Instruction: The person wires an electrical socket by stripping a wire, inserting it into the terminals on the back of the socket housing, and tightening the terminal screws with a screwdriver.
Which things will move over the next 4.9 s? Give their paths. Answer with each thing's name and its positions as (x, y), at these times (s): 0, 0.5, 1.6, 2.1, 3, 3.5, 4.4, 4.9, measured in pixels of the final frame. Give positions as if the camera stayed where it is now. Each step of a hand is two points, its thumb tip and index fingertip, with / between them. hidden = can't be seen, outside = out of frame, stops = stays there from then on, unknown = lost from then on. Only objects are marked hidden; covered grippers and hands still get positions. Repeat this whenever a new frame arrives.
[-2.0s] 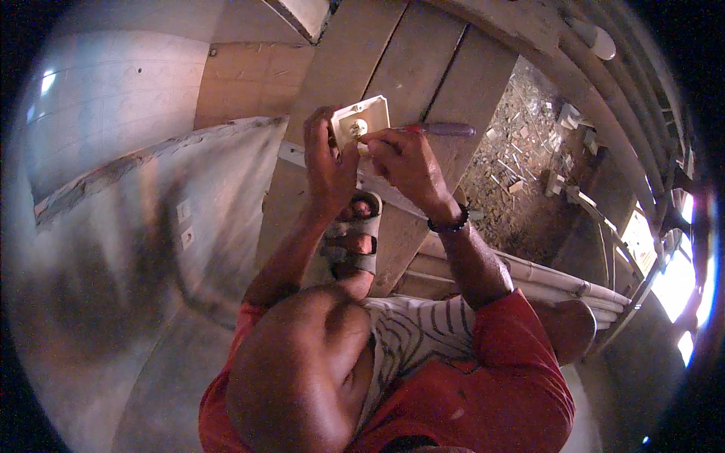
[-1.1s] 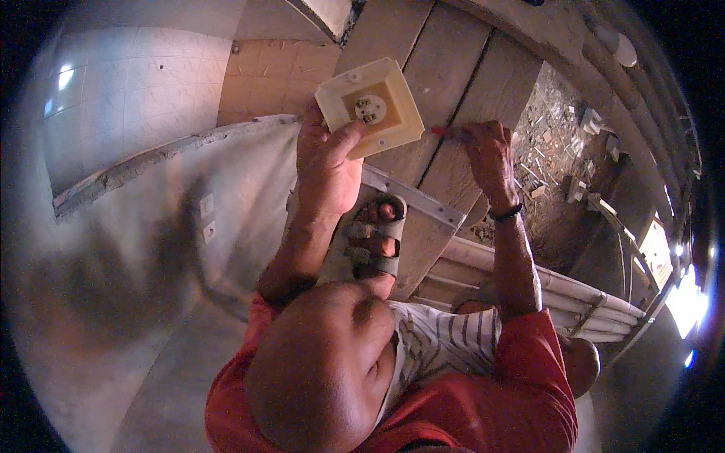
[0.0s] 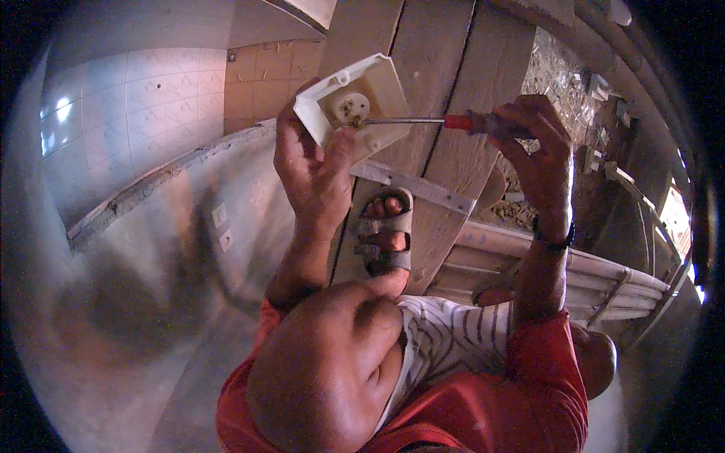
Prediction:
cream plastic socket housing: (353, 106) (357, 113) (365, 125) (366, 125) (364, 128) (369, 129) (358, 124) (368, 130)
screwdriver with red and purple handle: (455, 121) (452, 122) (460, 131) (467, 133) (461, 135) stops
left hand: (353, 127)/(314, 90) (351, 133)/(314, 97) (366, 149)/(324, 95) (367, 151)/(315, 92) (363, 155)/(321, 95) (365, 156)/(325, 98) (363, 153)/(319, 94) (354, 154)/(329, 96)
right hand: (495, 134)/(501, 111) (490, 138)/(489, 109) (503, 147)/(501, 112) (534, 135)/(529, 114) (540, 125)/(522, 101) (539, 121)/(520, 92) (527, 121)/(507, 94) (530, 120)/(512, 98)

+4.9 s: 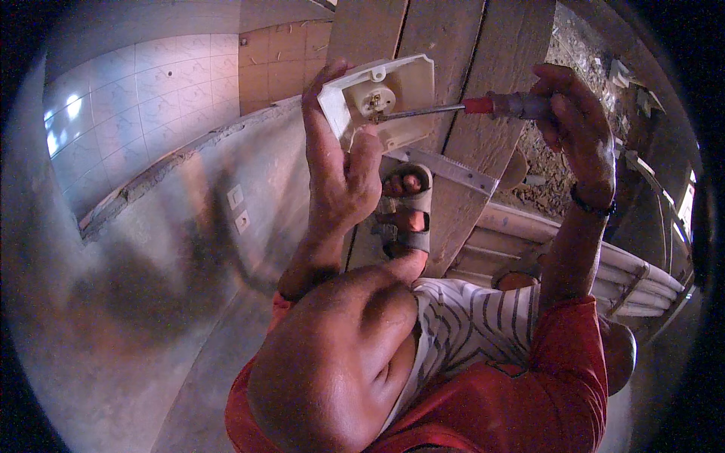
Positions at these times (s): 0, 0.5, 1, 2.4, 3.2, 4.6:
cream plastic socket housing: (377, 102) (376, 102) (369, 105) (347, 98) (348, 105) (353, 107)
screwdriver with red and purple handle: (476, 105) (473, 110) (467, 107) (461, 97) (465, 104) (470, 114)
left hand: (363, 128)/(333, 67) (356, 116)/(333, 70) (359, 115)/(337, 76) (330, 109)/(293, 92) (339, 146)/(298, 112) (354, 127)/(312, 89)
right hand: (555, 95)/(533, 71) (545, 95)/(524, 80) (543, 101)/(526, 82) (548, 105)/(537, 96) (549, 113)/(539, 100) (549, 113)/(535, 102)

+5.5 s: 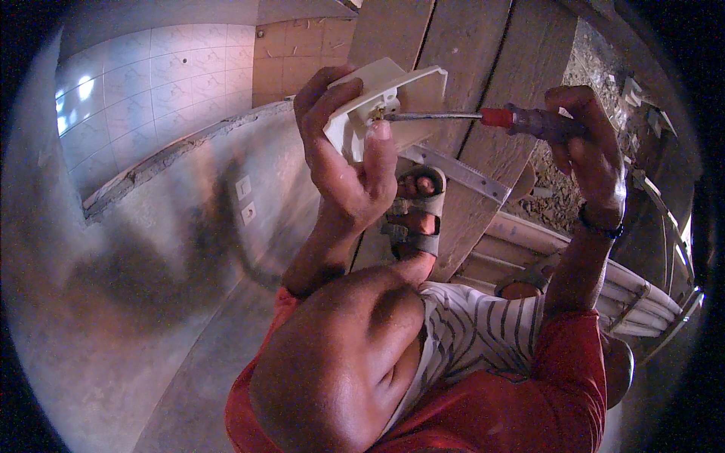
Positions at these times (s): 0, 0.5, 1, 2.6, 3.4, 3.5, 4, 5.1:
cream plastic socket housing: (384, 106) (389, 104) (390, 113) (397, 114) stops
left hand: (382, 123)/(352, 83) (386, 123)/(354, 81) (388, 127)/(364, 87) (402, 125)/(367, 85) (397, 120)/(368, 80) (398, 120)/(368, 80) (401, 125)/(376, 86) (394, 118)/(371, 82)
right hand: (584, 130)/(562, 109) (563, 114)/(552, 110) (562, 112)/(548, 97) (561, 116)/(546, 78) (547, 115)/(533, 98) (548, 116)/(531, 97) (545, 115)/(529, 88) (543, 127)/(531, 86)

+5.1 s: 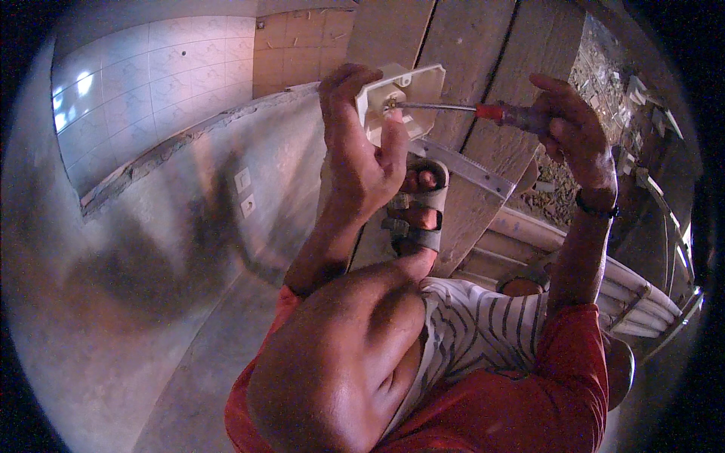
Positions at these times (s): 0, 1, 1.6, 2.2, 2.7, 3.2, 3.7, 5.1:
screwdriver with red and purple handle: (487, 111) (488, 123) (487, 129) (487, 131) (490, 134) (485, 138) (484, 140) (482, 134)
left hand: (392, 112)/(367, 73) (401, 116)/(383, 80) (403, 118)/(382, 79) (407, 120)/(387, 81) (411, 121)/(392, 80) (406, 118)/(391, 77) (410, 118)/(397, 80) (405, 115)/(398, 78)
right hand: (549, 122)/(535, 79) (547, 119)/(527, 87) (535, 130)/(513, 103) (530, 136)/(509, 108) (532, 143)/(510, 108) (519, 168)/(500, 131) (510, 148)/(496, 137) (495, 154)/(495, 140)

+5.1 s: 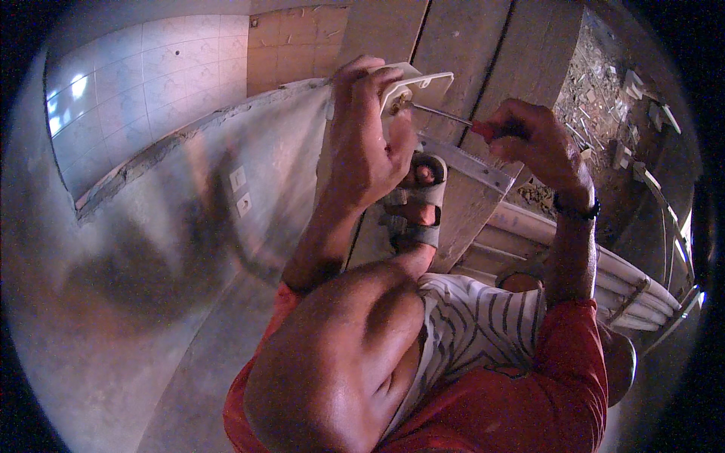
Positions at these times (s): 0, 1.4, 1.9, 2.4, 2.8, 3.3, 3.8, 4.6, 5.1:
cream plastic socket housing: (409, 99) (401, 103) (396, 103) (399, 107) (401, 111) (395, 110) (396, 114) (400, 129) (411, 138)
screwdriver with red and purple handle: (480, 128) (494, 79) (491, 77) (488, 75) (487, 75) stops
left hand: (402, 108)/(394, 70) (382, 101)/(372, 76) (373, 97)/(373, 70) (378, 113)/(359, 78) (379, 117)/(357, 79) (371, 116)/(346, 73) (371, 118)/(347, 83) (400, 125)/(366, 86) (411, 135)/(390, 89)
right hand: (494, 148)/(493, 134) (506, 82)/(488, 91) (502, 81)/(485, 96) (500, 82)/(488, 102) (498, 80)/(486, 101) (496, 79)/(484, 98) (494, 81)/(479, 90) (488, 82)/(479, 98) (490, 84)/(482, 98)

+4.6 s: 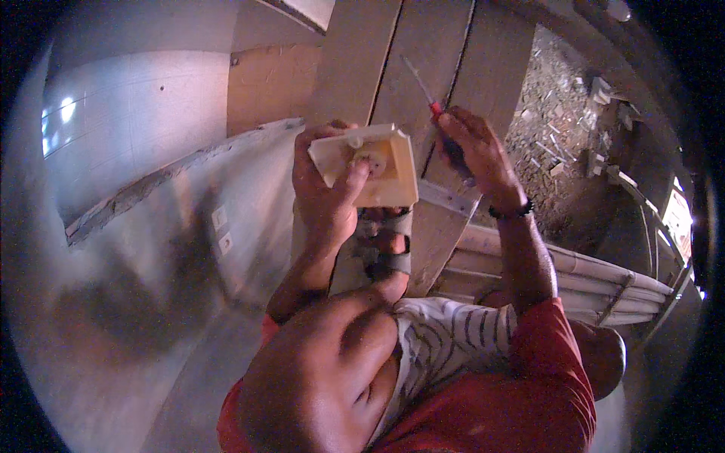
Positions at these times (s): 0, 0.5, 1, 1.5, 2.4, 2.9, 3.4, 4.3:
cream plastic socket housing: (366, 164) (375, 172) (362, 175) (340, 164) (333, 153) (334, 151) (330, 147) (379, 132)
screwdriver with red and purple handle: (437, 112) (442, 111) (441, 109) (427, 110) (419, 110) (422, 109) (464, 138) (496, 92)
left hand: (365, 161)/(336, 128) (374, 168)/(356, 129) (347, 176)/(331, 130) (328, 175)/(295, 134) (312, 160)/(287, 126) (312, 155)/(289, 131) (311, 153)/(286, 129) (376, 125)/(360, 111)
right hand: (446, 115)/(440, 130) (449, 116)/(444, 130) (444, 121)/(439, 127) (438, 130)/(433, 124) (437, 131)/(429, 121) (440, 130)/(430, 121) (486, 146)/(470, 138) (520, 114)/(501, 114)

